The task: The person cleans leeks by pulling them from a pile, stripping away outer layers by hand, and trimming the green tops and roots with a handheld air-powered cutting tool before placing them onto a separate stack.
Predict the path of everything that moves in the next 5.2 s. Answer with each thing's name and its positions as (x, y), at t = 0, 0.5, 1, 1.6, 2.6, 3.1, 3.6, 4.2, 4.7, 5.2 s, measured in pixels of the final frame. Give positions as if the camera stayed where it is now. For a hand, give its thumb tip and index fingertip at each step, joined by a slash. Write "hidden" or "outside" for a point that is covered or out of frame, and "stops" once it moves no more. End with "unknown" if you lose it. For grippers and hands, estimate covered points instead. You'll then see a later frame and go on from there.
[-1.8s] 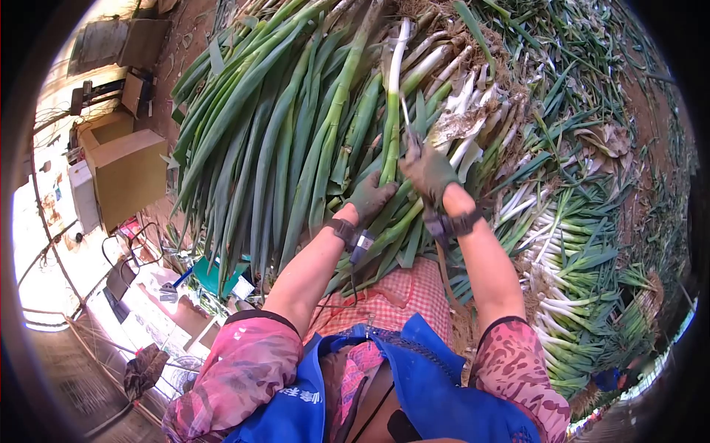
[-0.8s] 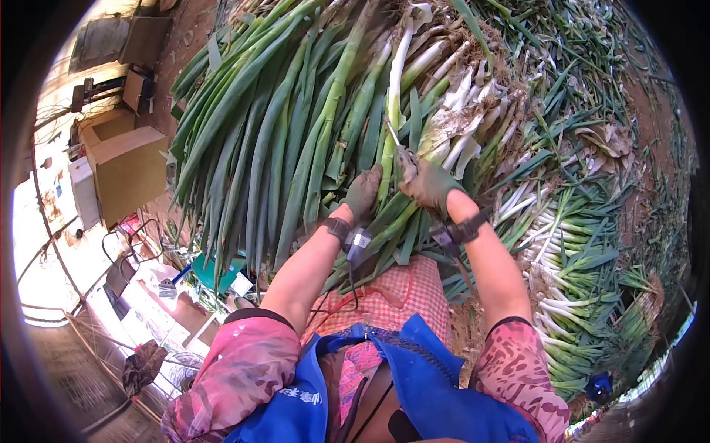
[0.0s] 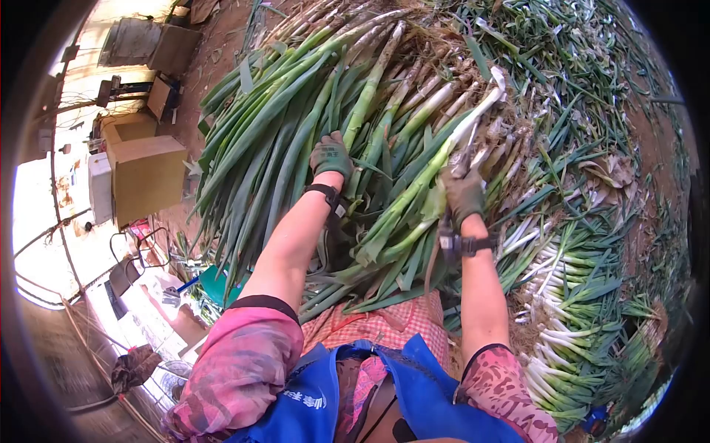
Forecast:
air-powered tool with hose: (461, 166) (430, 293) (405, 303) hidden (299, 274) (332, 245) (378, 142) (369, 160) (401, 181) (369, 209)
leek: (427, 177) (404, 188) (404, 188) (404, 188) (404, 188) (404, 188) (404, 188) (404, 188) (404, 188) hidden
leek: (348, 135) (322, 182) (280, 242) (291, 286) (251, 255) (284, 217) (270, 209) (275, 194) (335, 176) (304, 191)
leek: hidden hidden hidden hidden (301, 176) (301, 176) (301, 176) (301, 176) (301, 176) (319, 178)
left hand: (348, 160)/(334, 139) (328, 202)/(313, 178) (299, 249)/(290, 221) (320, 282)/(317, 266) (300, 270)/(308, 257) (326, 230)/(332, 221) (318, 233)/(326, 210) (320, 239)/(332, 218) (323, 239)/(329, 220) (319, 180)/(309, 165)
right hand: (444, 172)/(455, 176) (419, 305)/(416, 302) (403, 311)/(399, 309) (379, 316)/(383, 311) (292, 302)/(312, 271) (312, 270)/(331, 261) (359, 162)/(375, 161) (354, 179)/(369, 174) (378, 182)/(388, 179) (347, 230)/(364, 223)

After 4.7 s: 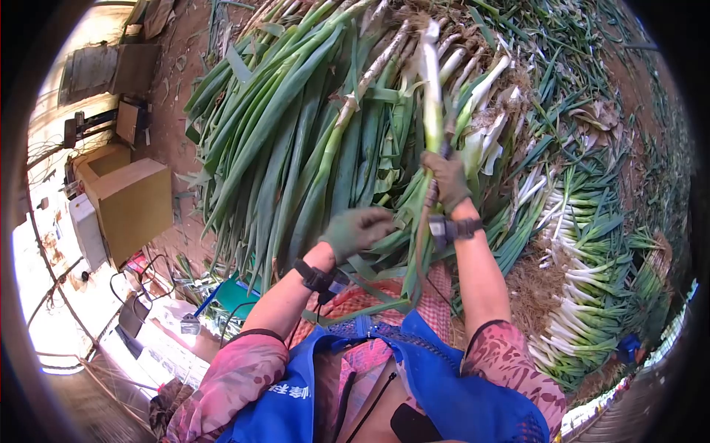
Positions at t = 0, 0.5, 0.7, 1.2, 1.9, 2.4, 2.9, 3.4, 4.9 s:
air-powered tool with hose: (446, 150) (424, 182) (382, 211) (412, 130) (409, 130) (469, 119) (397, 196) (410, 110) (399, 179)
leek: (433, 150) (457, 168) (457, 168) (457, 168) (457, 168) hidden hidden hidden hidden
leek: (328, 158) (352, 159) (351, 166) (377, 186) (398, 178) (444, 166) hidden hidden hidden
leek: hidden hidden hidden hidden (276, 82) (271, 82) (363, 152) (375, 157) (446, 164)
leek: hidden hidden hidden hidden hidden hidden (345, 116) (345, 116) (374, 140)
left hand: (383, 222)/(381, 202) (358, 161)/(343, 146) (359, 184)/(336, 171) (376, 206)/(369, 202) (401, 239)/(395, 230) (289, 95)/(267, 81) (371, 182)/(348, 153) (381, 185)/(369, 176) (376, 166)/(354, 144)
right hand: (426, 153)/(430, 150) (408, 208)/(418, 197) (373, 244)/(384, 228) (392, 155)/(402, 155) (397, 150)/(410, 145) (447, 140)/(469, 141) (384, 226)/(397, 215) (394, 131)/(405, 130) (389, 212)/(405, 198)

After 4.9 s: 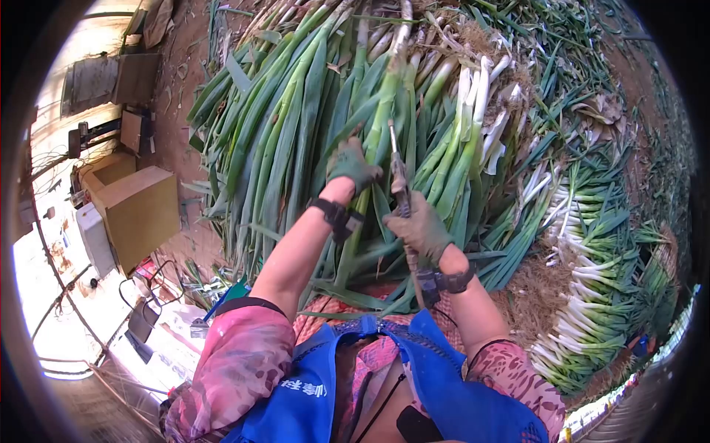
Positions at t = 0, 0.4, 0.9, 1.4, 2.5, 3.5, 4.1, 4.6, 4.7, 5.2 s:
air-powered tool with hose: (399, 183) (399, 155) (411, 92) (470, 120) (400, 164) (399, 188) (423, 111) (459, 127) (459, 140) (419, 125)
leek: (374, 144) (372, 167) (378, 174) (443, 167) (430, 157) (430, 157) hidden hidden hidden hidden
leek: hidden hidden hidden hidden (380, 164) (384, 159) (384, 172) (439, 145) (437, 152) hidden
leek: hidden hidden hidden hidden (271, 63) (271, 63) (271, 63) (271, 63) (271, 63) (290, 61)
left hand: (377, 170)/(355, 149) (379, 193)/(357, 173) (379, 206)/(360, 189) (377, 164)/(357, 143) (385, 202)/(363, 170) (388, 197)/(370, 157) (390, 211)/(370, 178) (357, 153)/(354, 137) (303, 97)/(293, 76) (279, 73)/(278, 59)
right hand: (391, 216)/(406, 202) (387, 181)/(404, 175) (400, 115)/(412, 121) (443, 138)/(462, 134) (387, 195)/(402, 186) (387, 222)/(404, 214) (408, 122)/(421, 122) (438, 148)/(452, 145) (436, 165)/(458, 158) (419, 150)/(441, 137)

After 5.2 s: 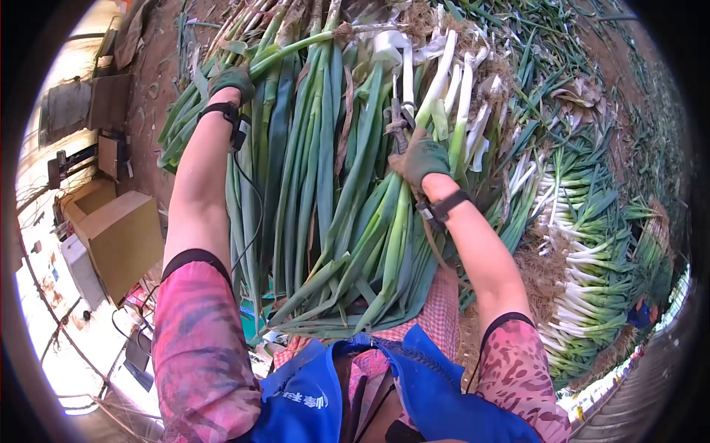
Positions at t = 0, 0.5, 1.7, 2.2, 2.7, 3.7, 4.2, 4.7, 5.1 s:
air-powered tool with hose: (398, 127) (437, 150) (389, 128) (426, 152) (372, 147) (377, 93) (439, 156) (427, 169) (384, 202)
leek: (255, 71) (354, 155) (393, 199) hidden hidden hidden hidden hidden hidden
leek: (324, 94) (324, 94) (324, 94) (321, 111) (341, 164) (361, 186) (414, 177) (404, 185) (404, 185)
leek: hidden hidden hidden hidden (336, 104) (336, 104) (336, 104) (360, 117) (342, 158)
left hand: (246, 84)/(245, 70) (365, 163)/(354, 157) (409, 217)/(398, 208) (334, 129)/(311, 122) (349, 204)/(334, 187) (371, 237)/(352, 222) (386, 206)/(373, 184) (373, 127)/(366, 128) (351, 176)/(356, 174)
right hand: (400, 154)/(422, 138) (413, 186)/(434, 180) (389, 156)/(410, 145) (417, 182)/(440, 170) (361, 179)/(378, 179) (376, 126)/(381, 125) (413, 184)/(424, 169) (410, 200)/(433, 184) (374, 241)/(385, 228)

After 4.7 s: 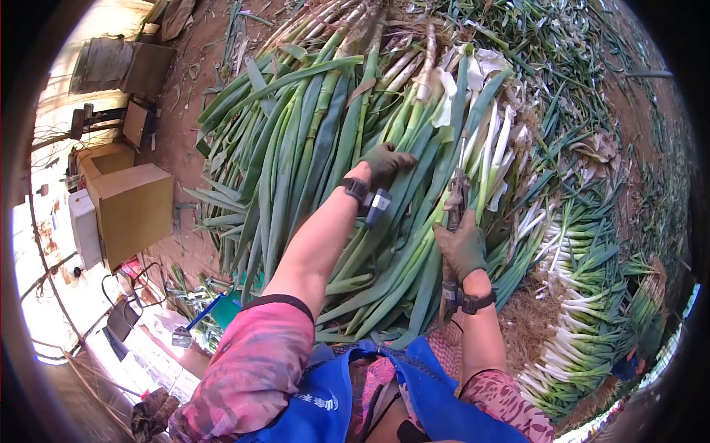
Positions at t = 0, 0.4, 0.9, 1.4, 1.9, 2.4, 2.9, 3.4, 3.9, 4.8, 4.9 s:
air-powered tool with hose: (456, 202) (414, 224) (421, 146) (388, 241) (387, 226) (387, 225) (402, 177) (413, 156) (418, 130) (460, 165) (449, 170)
leek: (404, 144) (382, 178) (384, 191) (370, 187) (369, 187) (368, 188) (377, 198) (381, 199) (382, 206) (404, 177) (404, 177)
leek: (362, 116) (362, 116) (362, 116) (362, 116) (362, 116) (362, 116) (362, 116) (362, 116) (362, 116) (362, 116) (347, 124)
left hand: (415, 156)/(406, 155) (388, 196)/(390, 195) (383, 210)/(384, 206) (383, 205)/(368, 193) (383, 204)/(363, 192) (378, 203)/(365, 193) (378, 217)/(377, 214) (383, 221)/(376, 213) (382, 226)/(379, 220) (387, 192)/(370, 171) (370, 159)/(348, 132)
right hand: (437, 226)/(458, 216) (400, 257)/(410, 248) (403, 165)/(410, 174) (378, 275)/(394, 264) (376, 262)/(392, 253) (378, 255)/(394, 246) (391, 207)/(408, 202) (403, 183)/(417, 179) (411, 151)/(420, 158) (446, 184)/(457, 186) (436, 193)/(451, 193)

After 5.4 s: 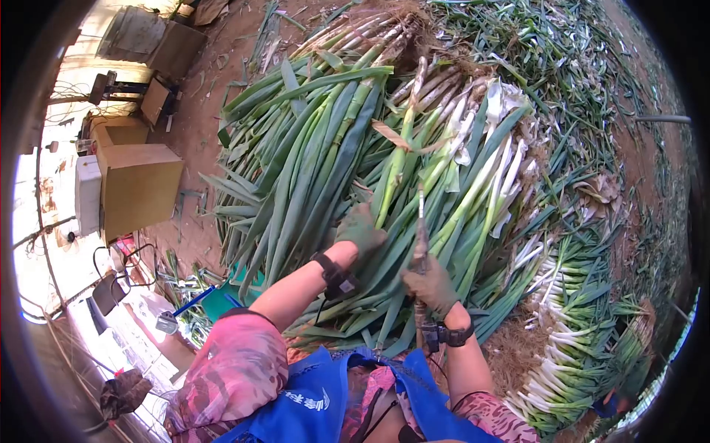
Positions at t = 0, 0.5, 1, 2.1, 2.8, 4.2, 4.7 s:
air-powered tool with hose: (420, 241) (400, 230) (408, 168) (454, 221) (420, 226) (442, 145) (429, 191)
leek: (385, 205) (384, 205) (384, 214) (403, 182) hidden hidden hidden
leek: hidden hidden (335, 137) (327, 122) (376, 190) (397, 202) (411, 200)
left hand: (383, 227)/(366, 208) (382, 223)/(376, 220) (378, 237)/(370, 234) (332, 134)/(303, 108) (384, 213)/(372, 189) (396, 241)/(381, 208) (364, 189)/(355, 176)
right hand: (403, 272)/(413, 266) (390, 255)/(401, 252) (399, 187)/(409, 199) (441, 240)/(457, 238) (395, 252)/(402, 247) (427, 158)/(433, 159) (418, 217)/(430, 218)

